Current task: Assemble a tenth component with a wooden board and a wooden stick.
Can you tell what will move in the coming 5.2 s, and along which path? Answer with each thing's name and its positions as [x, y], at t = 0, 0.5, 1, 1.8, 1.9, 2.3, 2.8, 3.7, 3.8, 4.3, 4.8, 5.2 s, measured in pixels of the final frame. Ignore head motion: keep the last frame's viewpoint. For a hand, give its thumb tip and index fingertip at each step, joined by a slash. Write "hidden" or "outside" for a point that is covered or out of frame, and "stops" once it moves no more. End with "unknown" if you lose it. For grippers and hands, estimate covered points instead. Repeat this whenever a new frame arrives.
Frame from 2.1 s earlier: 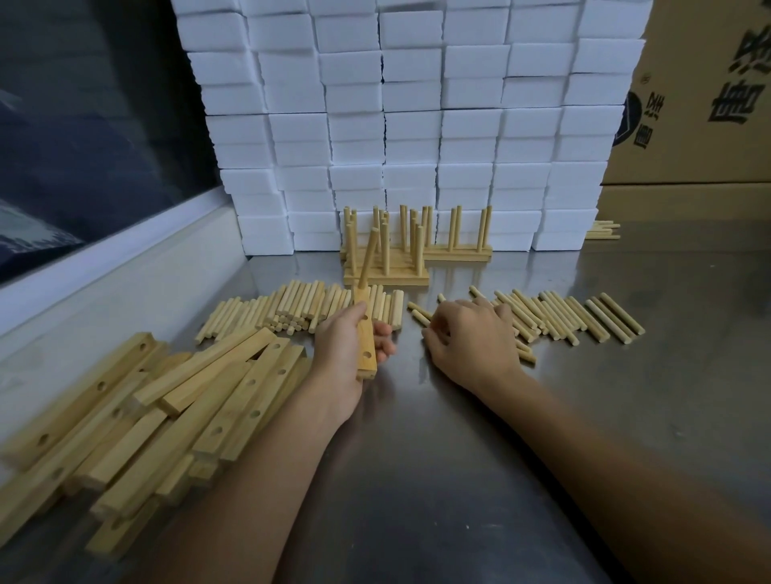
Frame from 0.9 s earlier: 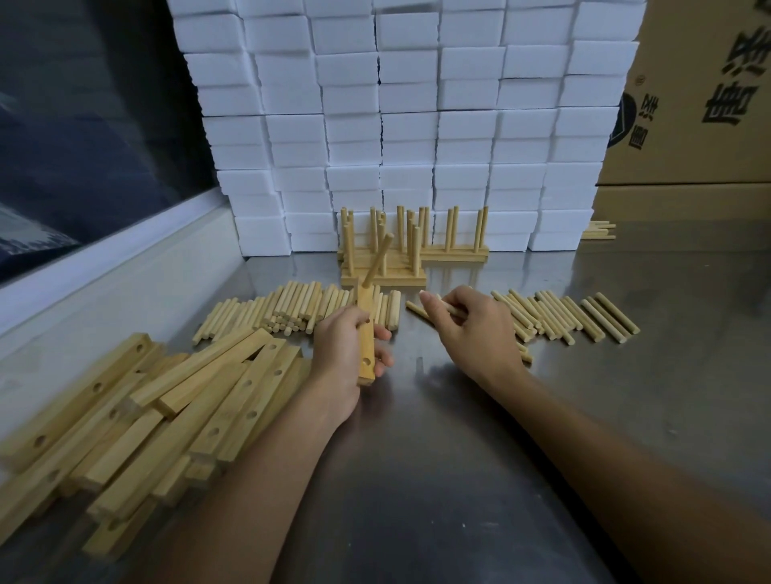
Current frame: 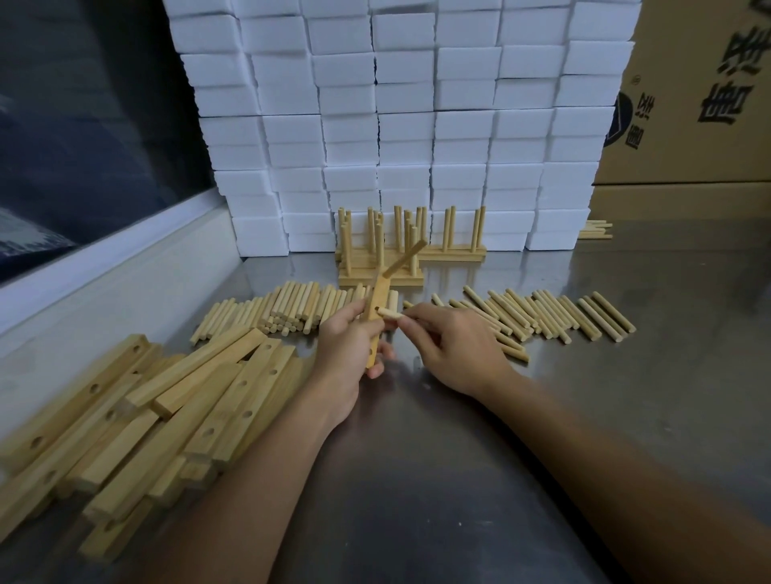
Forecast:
drilled wooden board with a peg: [377, 315] [383, 309] [386, 314] [396, 331] [397, 332] [387, 324] [368, 322] stops
pale wooden stick: [395, 315] [402, 319] [426, 323] [436, 302] [436, 300] [398, 286] [365, 277] [369, 278] [369, 277] [366, 279] [369, 281] [372, 284]
tan wooden stick: [416, 314] [416, 314] [416, 314] [416, 314] [416, 314] [416, 314] [416, 314] [426, 312] [429, 308] [430, 295] [411, 314] [400, 312]
left hand: [379, 324]/[383, 303] [387, 328]/[383, 294] [387, 326]/[399, 307] [398, 313]/[411, 319] [400, 316]/[404, 314] [381, 314]/[383, 308] [366, 315]/[373, 313] stops
right hand: [404, 317]/[399, 323] [404, 321]/[410, 336] [407, 321]/[409, 318] [417, 306]/[416, 307] [417, 304]/[416, 304] [434, 296]/[426, 305] [413, 326]/[422, 334] [413, 305]/[424, 331] [422, 303]/[428, 328] [423, 300]/[418, 298] [397, 315]/[388, 327] [384, 323]/[385, 325]

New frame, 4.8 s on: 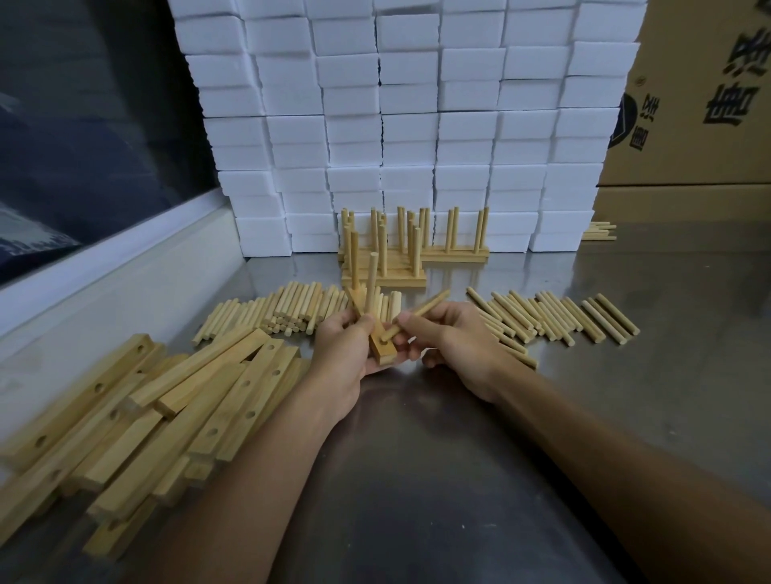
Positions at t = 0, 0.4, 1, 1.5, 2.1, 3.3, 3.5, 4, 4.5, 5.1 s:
drilled wooden board with a peg: [371, 325] [374, 327] [371, 326] [371, 323] [372, 323] [368, 319] [363, 317] [410, 295] [461, 264] [451, 267]
pale wooden stick: [372, 282] [375, 285] [379, 287] [382, 286] [380, 285] [376, 274] [378, 276] [425, 262] [478, 234] [459, 237]
tan wooden stick: [414, 315] [403, 314] [390, 314] [390, 311] [391, 313] [410, 293] [418, 290] [466, 274] [513, 241] [493, 239]
left hand: [368, 317]/[380, 313] [370, 317]/[380, 311] [370, 323]/[386, 316] [372, 326]/[389, 314] [369, 326]/[384, 314] [378, 313]/[383, 310] [383, 314]/[379, 311] [385, 314]/[373, 310] [389, 321]/[388, 317] [389, 320]/[392, 322]
right hand: [400, 316]/[391, 328] [388, 324]/[388, 326] [374, 328]/[391, 338] [378, 323]/[379, 325] [376, 322]/[384, 338] [399, 306]/[403, 323] [405, 299]/[408, 314] [437, 300]/[444, 304] [490, 264]/[496, 272] [477, 260]/[489, 266]

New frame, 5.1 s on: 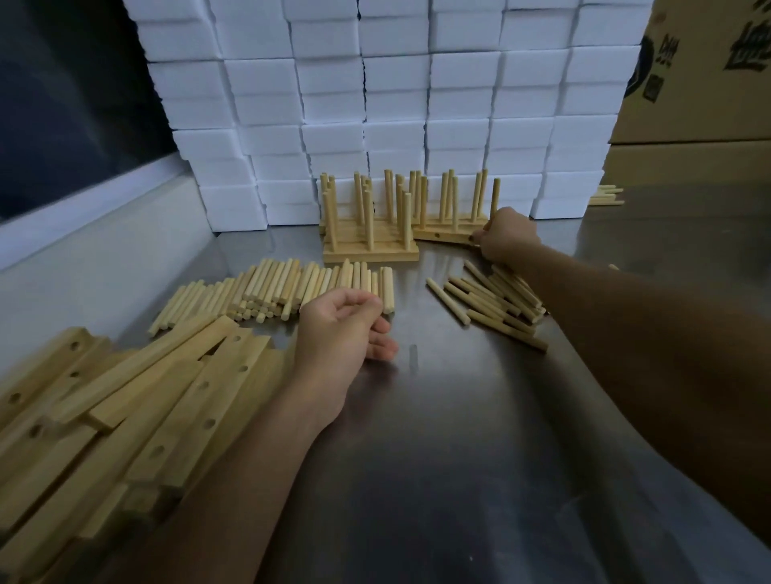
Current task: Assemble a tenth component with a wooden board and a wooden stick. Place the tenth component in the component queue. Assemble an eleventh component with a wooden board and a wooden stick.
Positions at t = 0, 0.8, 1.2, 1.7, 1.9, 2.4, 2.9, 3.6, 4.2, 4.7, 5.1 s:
pale drilled wooden board: [259, 397] [259, 397] [259, 397] [259, 397] [256, 426] [270, 411] [371, 369] [372, 310] [358, 307] [367, 307] [372, 305]
wooden stick: [448, 302] [448, 302] [448, 302] [448, 302] [448, 302] [448, 302] [436, 289] [447, 275] [469, 279] [447, 271] [425, 270]
left hand: [376, 302]/[380, 303] [374, 303]/[378, 305] [377, 308]/[385, 311] [372, 320]/[363, 313] [324, 372]/[297, 329] [310, 347]/[306, 334] [402, 353]/[398, 303] [378, 304]/[374, 297] [371, 289]/[376, 299] [380, 293]/[383, 296] [390, 304]/[376, 271]
right hand: [475, 229]/[488, 236] [475, 229]/[482, 234] [443, 226]/[442, 242] [438, 279]/[448, 301] [437, 280]/[446, 302] [437, 280]/[445, 301] [439, 280]/[446, 299] [462, 295]/[454, 273] [423, 266]/[454, 298] [427, 269]/[447, 293] [427, 277]/[427, 279]

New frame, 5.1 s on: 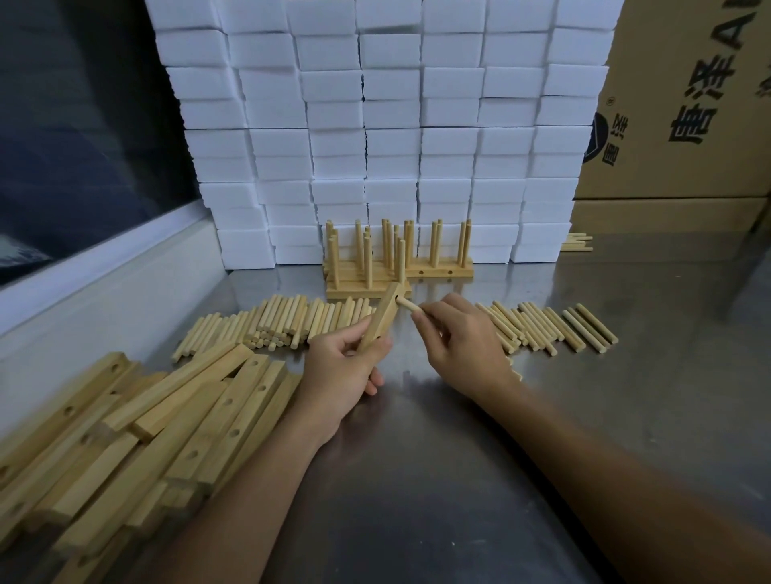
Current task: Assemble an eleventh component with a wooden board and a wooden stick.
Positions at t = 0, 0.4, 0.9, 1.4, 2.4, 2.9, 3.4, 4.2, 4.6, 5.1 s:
pale drilled wooden board: [375, 334] [377, 332] [379, 334] [379, 336] [387, 340] [390, 342] [396, 348] [379, 346] [375, 343] [333, 345]
wooden stick: [414, 307] [415, 312] [415, 314] [413, 316] [422, 317] [423, 321] [424, 326] [415, 325] [413, 325] [353, 266]
left hand: [386, 335]/[375, 307] [380, 350]/[377, 308] [375, 353]/[375, 308] [377, 353]/[378, 311] [385, 357]/[384, 317] [389, 363]/[386, 321] [394, 367]/[397, 322] [378, 360]/[379, 321] [384, 355]/[384, 320] [347, 328]/[352, 328]
right hand: [418, 313]/[418, 315] [420, 318]/[424, 327] [421, 318]/[424, 336] [422, 318]/[426, 336] [439, 331]/[441, 339] [431, 309]/[427, 343] [425, 311]/[425, 339] [423, 318]/[434, 342] stops

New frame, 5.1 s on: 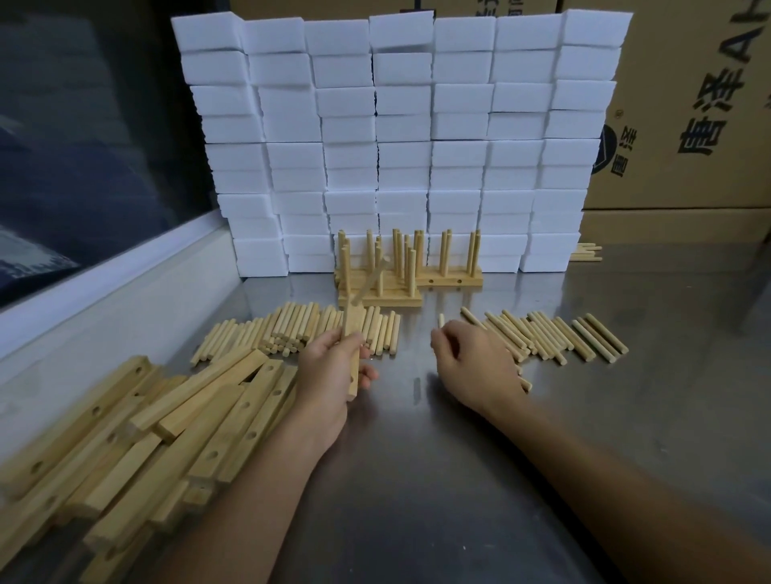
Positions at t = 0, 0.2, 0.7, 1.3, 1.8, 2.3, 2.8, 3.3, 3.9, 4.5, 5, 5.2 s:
pale drilled wooden board: [352, 350] [349, 350] [348, 351] [350, 351] [350, 351] [351, 351] [352, 351] [357, 342] [378, 334] [381, 332] [392, 334] [391, 329]
wooden stick: [369, 276] [360, 277] [359, 277] [361, 277] [365, 277] [367, 278] [367, 280] [371, 272] [425, 293] [438, 316] [450, 326] [446, 318]
pale wooden stick: [395, 334] [395, 334] [396, 330] [409, 352] [412, 339] [417, 331] [415, 322] [425, 341] [403, 345] stops
left hand: [359, 335]/[365, 335] [356, 330]/[360, 333] [354, 329]/[360, 333] [356, 330]/[362, 332] [356, 330]/[364, 332] [356, 332]/[364, 332] [357, 332]/[364, 333] [367, 336]/[372, 333] [380, 347]/[388, 331] [385, 351]/[379, 320] [387, 358]/[392, 321] [384, 352]/[387, 316]
right hand: [435, 327]/[439, 351] [416, 349]/[420, 356] [378, 367]/[383, 339] [413, 352]/[432, 363] [405, 334]/[417, 346] [415, 331]/[417, 329] [422, 333]/[418, 320] [398, 335]/[423, 339] [399, 346]/[397, 340] [400, 349]/[403, 349] [408, 343]/[401, 353] [404, 342]/[404, 350]

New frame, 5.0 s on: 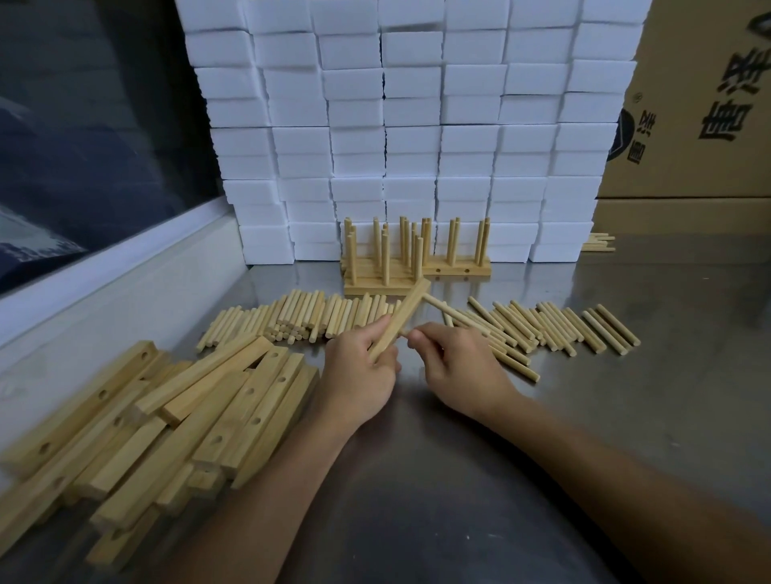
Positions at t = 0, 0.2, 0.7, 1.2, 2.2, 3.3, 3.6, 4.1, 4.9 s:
pale drilled wooden board: [398, 323] [397, 317] [406, 320] [391, 318] [350, 327] stops
wooden stick: [457, 315] [453, 307] [460, 315] [440, 302] [377, 269] [376, 268] [375, 266] [362, 261] [367, 260]
pale wooden stick: [406, 335] [405, 332] [412, 332] [406, 334] [381, 304] [379, 300] [379, 300] [368, 295] [370, 294]
tan wooden stick: hidden hidden [467, 319] [467, 319] [467, 319] [439, 311] [434, 305] [423, 323] [415, 336]
left hand: [392, 346]/[398, 309] [389, 340]/[393, 304] [395, 341]/[395, 299] [385, 320]/[397, 340] [343, 317]/[359, 318] [339, 315]/[358, 324] [349, 319]/[360, 328] [342, 316]/[356, 319] [346, 314]/[363, 314]
right hand: [414, 331]/[406, 342] [410, 331]/[409, 339] [418, 329]/[421, 356] [413, 322]/[418, 348] [442, 341]/[449, 335] [427, 314]/[428, 325] [430, 315]/[427, 292] [413, 325]/[435, 327] [387, 333]/[414, 345]

